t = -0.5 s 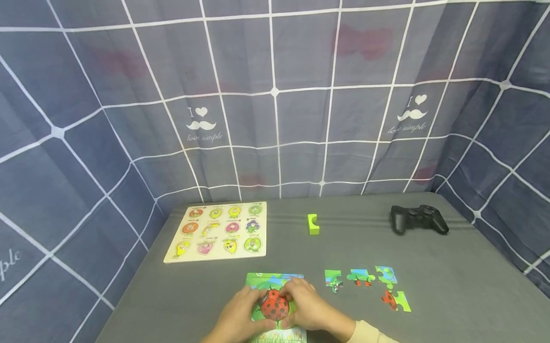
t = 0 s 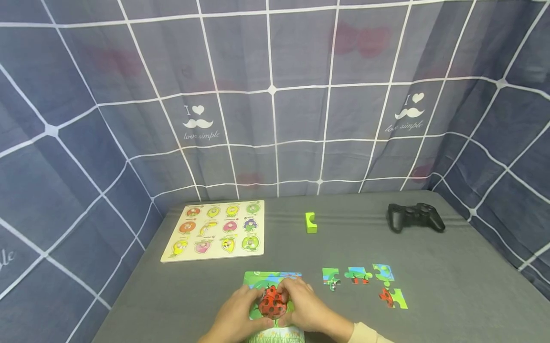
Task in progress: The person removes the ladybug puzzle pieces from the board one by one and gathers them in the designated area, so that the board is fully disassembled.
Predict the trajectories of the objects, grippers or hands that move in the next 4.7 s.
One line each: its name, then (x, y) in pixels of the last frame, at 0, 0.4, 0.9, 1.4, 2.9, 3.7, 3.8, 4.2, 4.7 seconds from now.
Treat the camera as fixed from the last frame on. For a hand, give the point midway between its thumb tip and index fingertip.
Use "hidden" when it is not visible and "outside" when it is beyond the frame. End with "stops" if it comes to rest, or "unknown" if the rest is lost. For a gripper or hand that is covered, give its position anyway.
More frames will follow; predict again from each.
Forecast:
red spotted ladybug body puzzle piece: (272, 301) (271, 302) (272, 301) (321, 300) (362, 293) stops
right hand: (275, 316) (271, 312) (276, 311) (324, 308) (368, 300) (371, 301) (371, 302) (367, 303) (365, 304)

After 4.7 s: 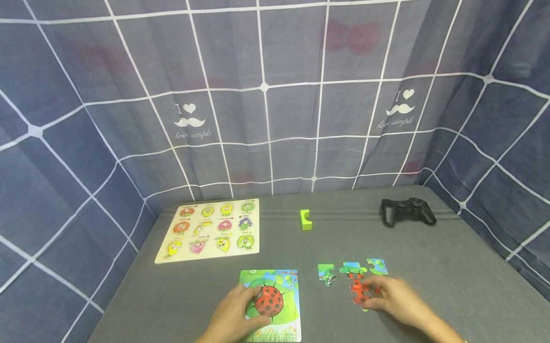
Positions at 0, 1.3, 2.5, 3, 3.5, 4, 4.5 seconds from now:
ladybug head puzzle piece: (251, 306) (251, 306) (252, 303) (252, 301) (252, 299) (275, 291) (345, 313)
left hand: (264, 310) (263, 310) (256, 312) (254, 310) (253, 311) stops
right hand: (361, 299) (363, 299) (256, 313) (256, 310) (252, 311) (273, 297) (347, 315)

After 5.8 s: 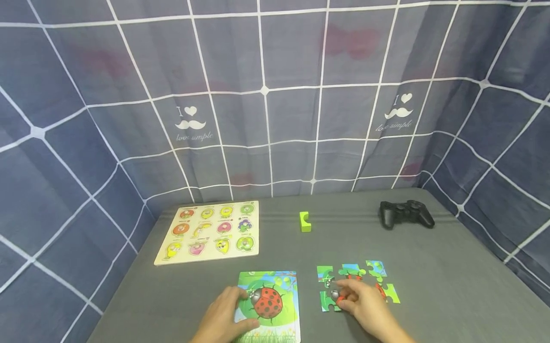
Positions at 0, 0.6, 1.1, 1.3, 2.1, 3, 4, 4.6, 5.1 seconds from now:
left hand: (252, 315) (252, 316) (252, 316) (252, 316) (252, 316) (256, 317) (265, 327) stops
right hand: (335, 299) (332, 307) (330, 308) (331, 306) (331, 305) (291, 319) (286, 335) stops

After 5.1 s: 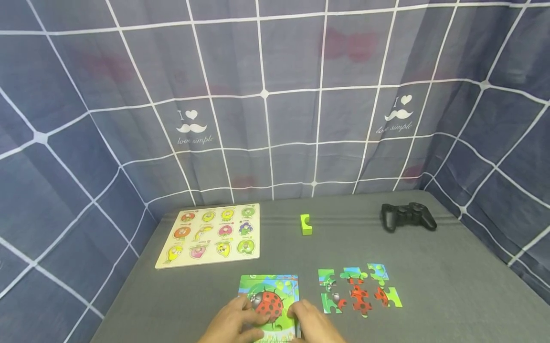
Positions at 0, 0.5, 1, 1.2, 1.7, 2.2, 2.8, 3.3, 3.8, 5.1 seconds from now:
light green and white corner puzzle piece: (287, 330) (286, 329) (286, 328) (291, 325) (331, 309) (366, 316) (384, 315) (408, 317) (402, 328) (402, 330)
right hand: (286, 337) (285, 336) (287, 334) (293, 332) (335, 318) (372, 325) (389, 324) (415, 327) (411, 337) (414, 338)

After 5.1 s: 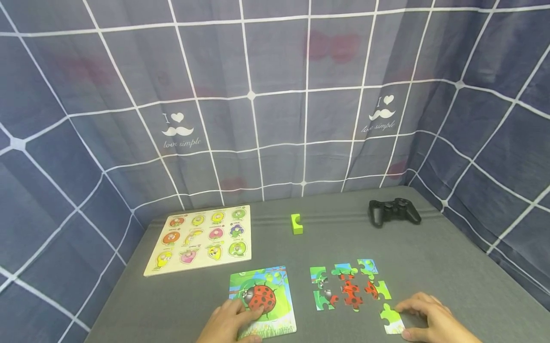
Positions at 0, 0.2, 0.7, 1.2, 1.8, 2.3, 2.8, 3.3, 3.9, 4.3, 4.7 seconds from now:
green and white grass edge puzzle piece: (264, 326) (264, 326) (264, 326) (264, 326) (264, 326) (264, 326) (264, 326) (261, 326) (264, 330) (264, 330) (296, 332)
left hand: (262, 326) (262, 327) (262, 328) (256, 327) (243, 327) stops
right hand: (403, 328) (402, 328) (303, 312) (267, 320) (261, 328) (260, 329) (261, 328) (260, 334) (264, 334) (265, 332) (294, 341)

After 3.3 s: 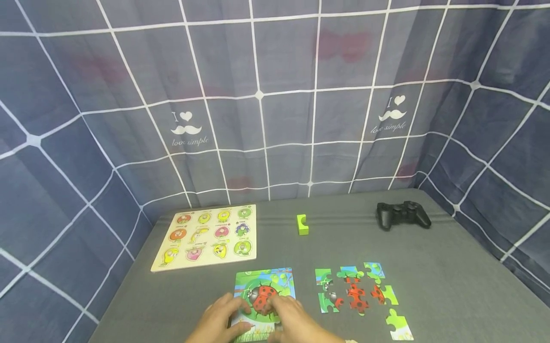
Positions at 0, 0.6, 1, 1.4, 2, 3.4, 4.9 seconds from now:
green and white grass edge puzzle piece: (263, 328) (266, 330) (267, 330) (300, 336) (361, 339) (372, 331) (369, 330)
right hand: (263, 334) (266, 335) (268, 332) outside outside (373, 335) (369, 331)

